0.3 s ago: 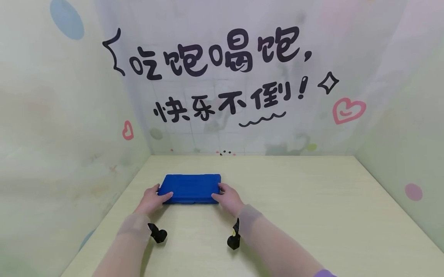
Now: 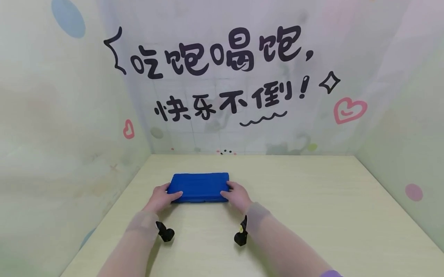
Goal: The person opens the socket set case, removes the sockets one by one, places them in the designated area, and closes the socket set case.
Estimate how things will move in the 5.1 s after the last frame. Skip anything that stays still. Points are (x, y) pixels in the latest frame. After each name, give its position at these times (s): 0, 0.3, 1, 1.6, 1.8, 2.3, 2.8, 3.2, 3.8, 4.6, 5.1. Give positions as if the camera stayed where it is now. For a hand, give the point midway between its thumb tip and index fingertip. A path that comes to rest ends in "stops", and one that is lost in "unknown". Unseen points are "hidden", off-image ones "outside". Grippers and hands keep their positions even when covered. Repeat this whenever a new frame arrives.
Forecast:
blue plastic socket set case: (198, 188) (206, 188) (224, 189) (237, 193) (241, 194) (248, 198) (252, 199) (253, 200) stops
left hand: (169, 187) (177, 188) (194, 189) (207, 193) (211, 194) (217, 198) (221, 200) (227, 203) (228, 204) (228, 200) (228, 200)
right hand: (218, 186) (226, 186) (244, 188) (258, 193) (262, 195) (270, 199) (274, 201) (274, 201) (273, 201) (246, 207) (244, 205)

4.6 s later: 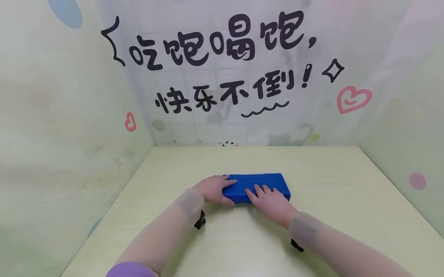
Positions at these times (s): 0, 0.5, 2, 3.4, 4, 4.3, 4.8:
left hand: (230, 191) (229, 191) (229, 192) (226, 192) (214, 193) (213, 192) (217, 193)
right hand: (247, 199) (245, 196) (248, 201) (250, 201) (251, 199) (251, 195) (249, 167)

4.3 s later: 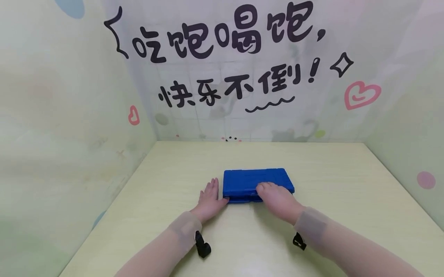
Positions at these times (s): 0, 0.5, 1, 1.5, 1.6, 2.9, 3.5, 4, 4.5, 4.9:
blue plastic socket set case: (259, 185) (258, 184) (256, 177) (262, 185) stops
left hand: (216, 188) (221, 189) (221, 191) (222, 198) (223, 199) unknown
right hand: (255, 192) (253, 164) (248, 140) (253, 147) (253, 150) (260, 156) (274, 179) (281, 198) stops

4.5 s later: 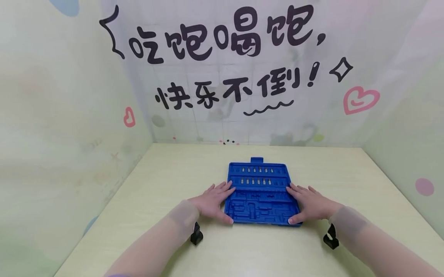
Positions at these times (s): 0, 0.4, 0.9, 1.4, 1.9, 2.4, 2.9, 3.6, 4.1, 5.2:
blue plastic socket set case: (261, 194) (260, 193) (260, 195) (261, 203) (260, 204) hidden hidden hidden hidden hidden
right hand: (280, 203) (279, 203) (280, 206) (280, 206) (269, 172) (262, 176) (263, 175) (263, 177) (263, 167) (283, 177)

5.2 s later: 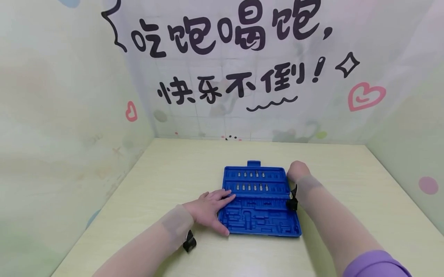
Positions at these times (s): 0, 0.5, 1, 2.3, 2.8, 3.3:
small silver bit socket: (264, 175) (264, 175) (264, 175) (262, 173) (262, 173) (271, 166)
right hand: (286, 174) (286, 174) (288, 166) (257, 173) (258, 171) (268, 165)

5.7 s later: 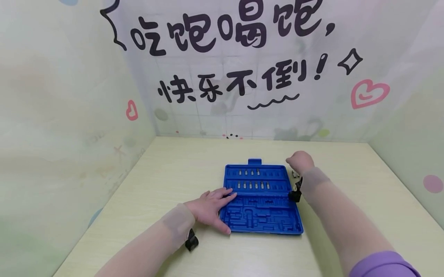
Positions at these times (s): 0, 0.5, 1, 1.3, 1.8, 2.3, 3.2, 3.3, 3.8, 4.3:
small silver bit socket: (258, 172) (258, 172) (257, 172) (257, 173) (256, 173) (258, 172) (268, 166) (275, 165) (301, 170) (303, 175)
right hand: (285, 163) (257, 169) (252, 171) (251, 171) (251, 171) (252, 170) (262, 163) (269, 163) (295, 167) (300, 174)

